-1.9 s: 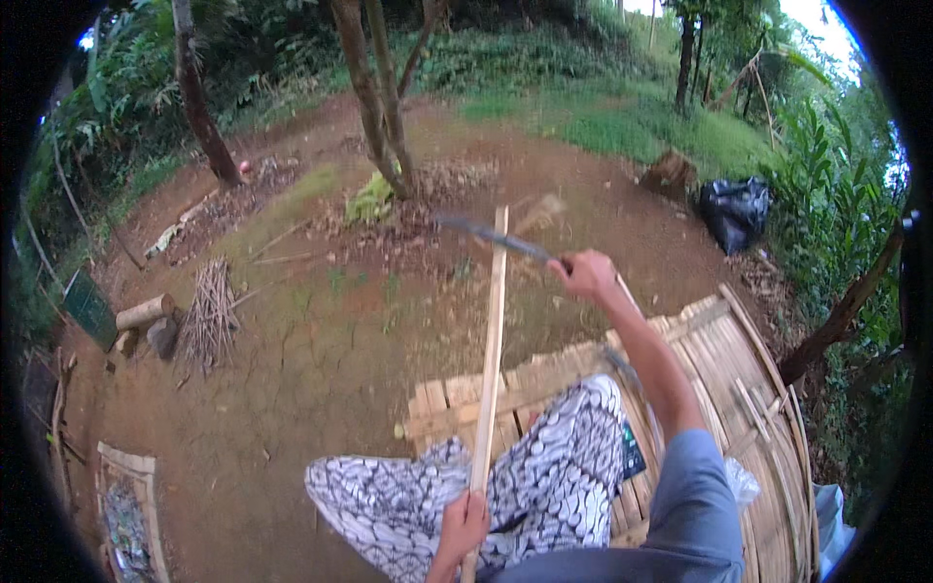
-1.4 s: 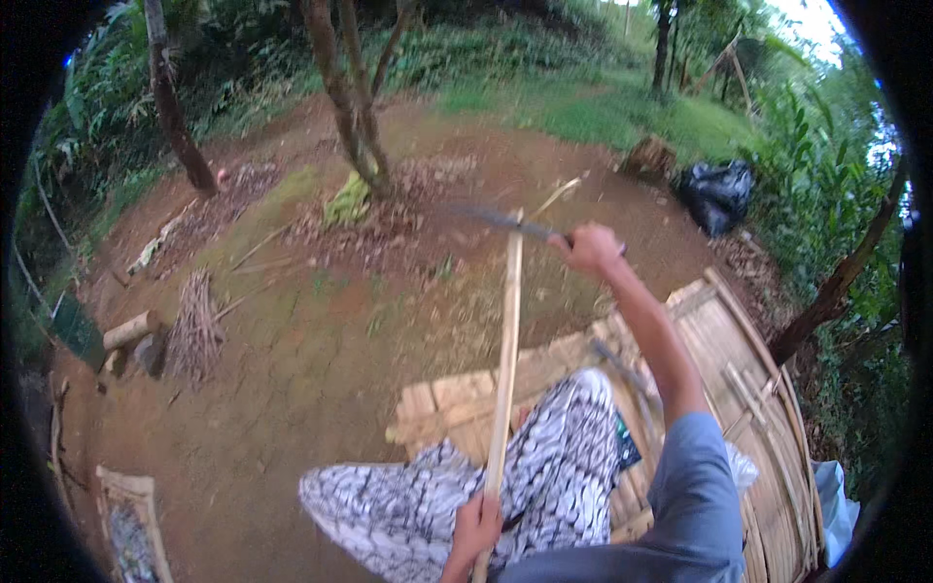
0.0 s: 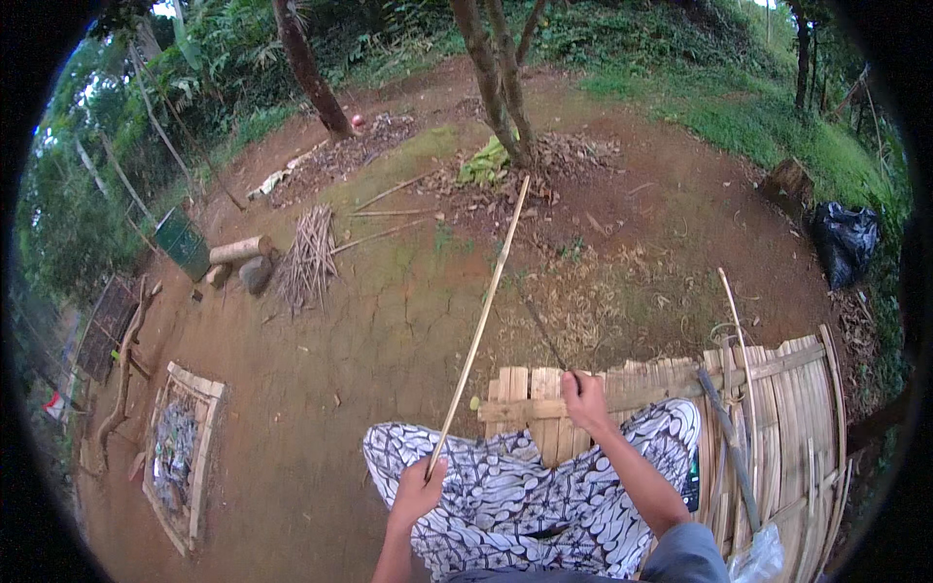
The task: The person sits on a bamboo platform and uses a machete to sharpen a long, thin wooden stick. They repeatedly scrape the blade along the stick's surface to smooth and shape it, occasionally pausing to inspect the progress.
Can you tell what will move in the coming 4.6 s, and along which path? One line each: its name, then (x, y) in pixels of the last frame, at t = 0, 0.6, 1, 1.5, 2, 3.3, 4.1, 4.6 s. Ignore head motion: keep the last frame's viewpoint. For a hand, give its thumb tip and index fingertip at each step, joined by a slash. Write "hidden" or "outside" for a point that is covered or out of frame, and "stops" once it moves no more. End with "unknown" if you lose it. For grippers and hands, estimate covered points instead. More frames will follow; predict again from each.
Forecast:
machete with dark blade: (547, 338) (497, 411) (553, 361) (491, 424) (557, 384) (463, 459) (450, 479) (480, 426)
long flat bamboo strip: (471, 354) (479, 380) (495, 404) (482, 354) (534, 336) (477, 327) (505, 354) (504, 374)
left hand: (442, 460)/(438, 477) (458, 469)/(473, 495) (474, 492)/(486, 515) (443, 460)/(453, 477) (463, 457)/(472, 451) (450, 472)/(449, 472) (460, 481)/(463, 489) (467, 477)/(474, 503)
right hand: (561, 375)/(565, 381) (549, 432)/(569, 417) (579, 383)/(593, 381) (537, 440)/(556, 429) (582, 397)/(603, 402) (493, 474)/(514, 454) (490, 485)/(509, 462) (532, 443)/(552, 432)

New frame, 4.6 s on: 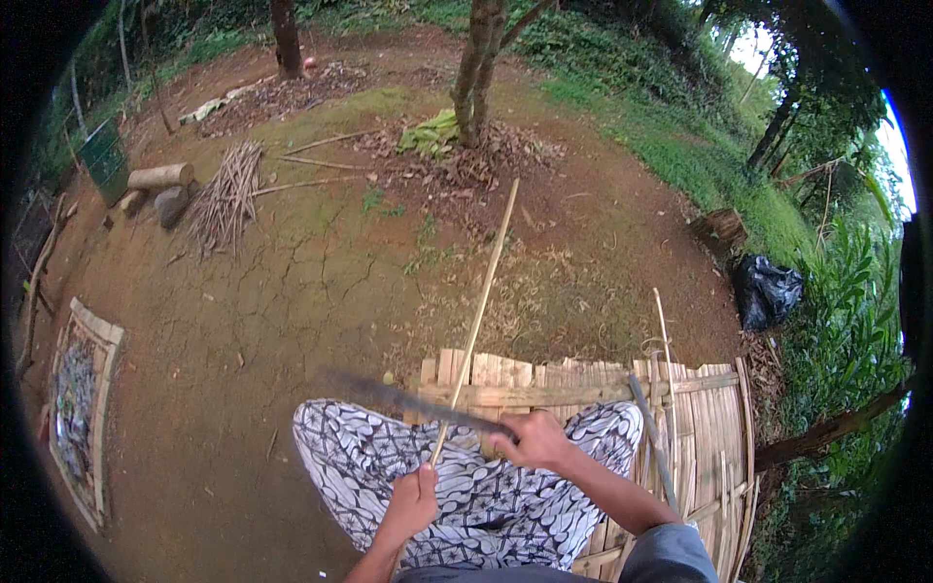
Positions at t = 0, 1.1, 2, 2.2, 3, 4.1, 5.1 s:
machete with dark blade: (434, 411) (529, 281) (547, 303) (554, 284) (422, 375) (448, 359) (409, 433)
long flat bamboo strip: (466, 357) (376, 332) (441, 414) (427, 379) (401, 338) (402, 292) (380, 281)
left hand: (424, 467)/(429, 494) (355, 430)/(337, 448) (357, 512)/(355, 546) (359, 494)/(364, 531) (356, 465)/(348, 486) (336, 432)/(343, 433) (328, 454)/(326, 446)
right hand: (495, 432)/(509, 421) (537, 329)/(528, 350) (548, 308)/(540, 332) (554, 312)/(535, 337) (470, 406)/(475, 388) (476, 389)/(486, 383) (443, 434)/(458, 412)

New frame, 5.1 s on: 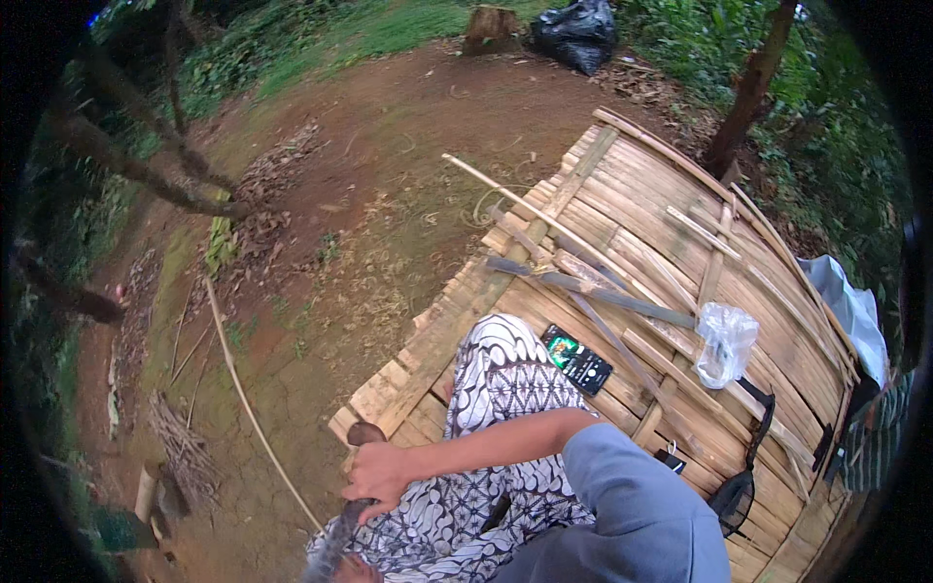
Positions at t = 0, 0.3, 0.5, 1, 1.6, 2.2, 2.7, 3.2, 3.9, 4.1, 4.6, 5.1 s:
machete with dark blade: (341, 532) (298, 327) (296, 451) (308, 455) (286, 415) (301, 414) (307, 407) (285, 364) (299, 338) (306, 336) (309, 335) (308, 345)
long flat bamboo strip: (257, 426) (327, 459) (310, 462) (330, 467) (286, 502) (289, 539) (313, 572) outside hidden outside outside (192, 555)
left hand: (360, 559)/(358, 552) (378, 581)/outside (366, 576)/outside (392, 573)/(415, 582) outside outside outside outside unknown
right hand: (364, 509)/(364, 477) (329, 359)/(358, 362) (346, 446)/(362, 431) (354, 443)/(365, 429) (343, 413)/(365, 401) (348, 420)/(364, 410) (355, 411)/(371, 402) (353, 388)/(372, 394) (351, 365)/(368, 382) (350, 361)/(368, 379) (350, 362)/(367, 381) (349, 370)/(366, 388)

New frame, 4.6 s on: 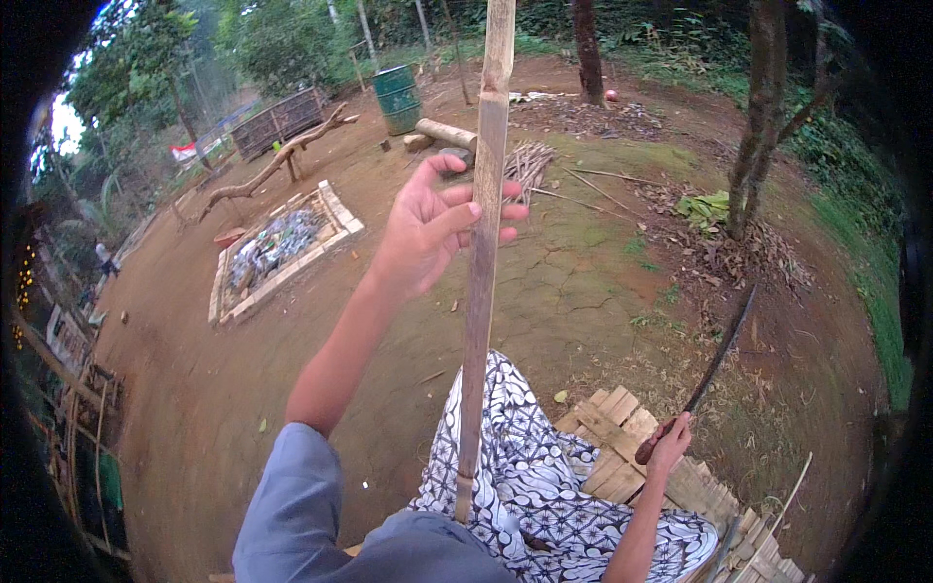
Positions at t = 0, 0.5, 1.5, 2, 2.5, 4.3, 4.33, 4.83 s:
machete with dark blade: (710, 373) (700, 371) (573, 370) (587, 369) (502, 413) (525, 392) (488, 423) (478, 425)
long flat bamboo strip: (483, 248) (549, 261) (590, 341) (603, 363) (594, 359) (603, 371) (601, 372) (589, 361)
left hand: (477, 200)/(482, 163) (522, 295)/(537, 291) (551, 390)/(549, 424) (533, 406)/(523, 435) (527, 407)/(517, 436) (504, 429)/(491, 454) (504, 431)/(490, 456) (493, 437)/(479, 460)
right hand: (689, 413)/(669, 427) (680, 411)/(661, 426) (594, 429)/(601, 431) (600, 427)/(602, 433) (552, 450)/(571, 449) (565, 444)/(583, 445) (550, 451)/(571, 450) (543, 454)/(560, 450)

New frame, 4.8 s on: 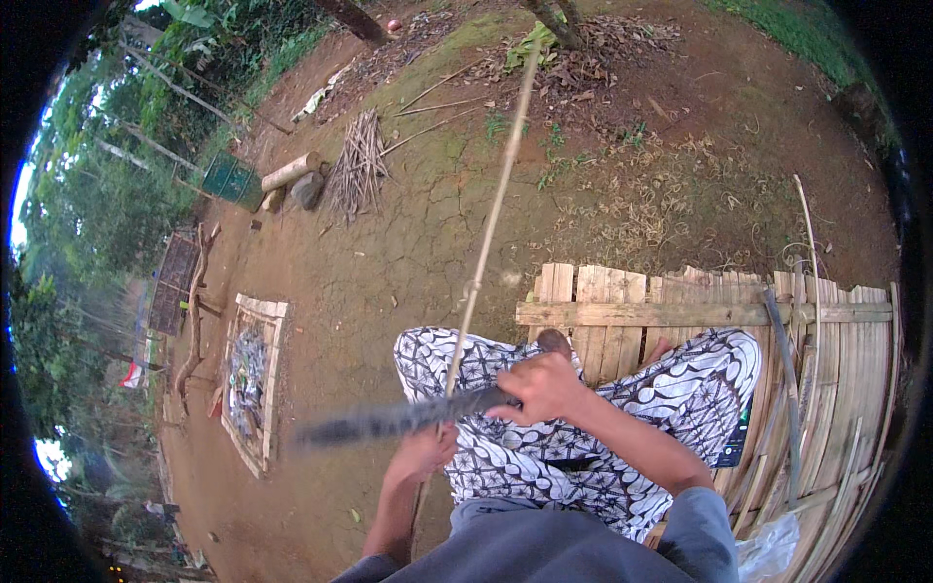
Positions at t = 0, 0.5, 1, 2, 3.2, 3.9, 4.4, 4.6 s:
machete with dark blade: (426, 412) (523, 262) (448, 391) (474, 322) (530, 326) (474, 402) (466, 430) (511, 340)
long flat bamboo strip: (477, 281) (528, 258) (527, 273) (509, 283) (511, 247) (475, 259) (507, 279) (505, 285)
left hand: (447, 412)/(453, 439) (463, 393)/(473, 419) (467, 402)/(471, 405) (449, 396)/(455, 402) (474, 393)/(484, 394) (463, 399)/(470, 399) (467, 406)/(477, 421) (462, 408)/(471, 429)
right hand: (501, 394)/(521, 375) (556, 320)/(562, 319) (508, 391)/(529, 365) (525, 357)/(541, 347) (558, 358)/(587, 344) (507, 413)/(529, 391) (521, 431)/(545, 408) (563, 365)/(594, 354)

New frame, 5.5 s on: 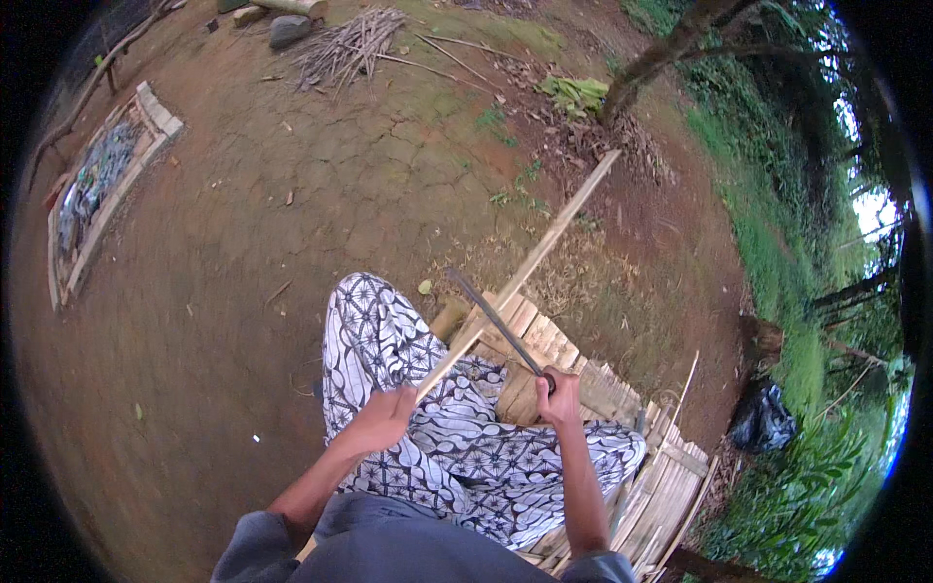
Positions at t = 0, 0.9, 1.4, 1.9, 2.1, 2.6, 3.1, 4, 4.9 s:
machete with dark blade: (503, 329) (557, 314) (562, 298) (495, 338) (663, 276) (650, 303) (580, 299) (476, 328) (526, 321)
long flat bamboo strip: (488, 313) (501, 337) (496, 338) (502, 337) (509, 357) (491, 314) (490, 343) (483, 331) (499, 296)
left hand: (414, 391)/(410, 413) (413, 405)/(414, 417) (403, 426)/(399, 446) (393, 440)/(387, 468) (380, 467)/(376, 479) (392, 403)/(383, 411) (381, 458)/(382, 446) (441, 375)/(435, 401) (436, 380)/(439, 412)
right hand: (521, 387)/(536, 391) (549, 366)/(564, 368) (575, 335)/(586, 340) (550, 366)/(557, 353) (642, 305)/(643, 318) (640, 326)/(616, 343) (544, 326)/(541, 325) (505, 380)/(510, 378) (533, 349)/(529, 353)

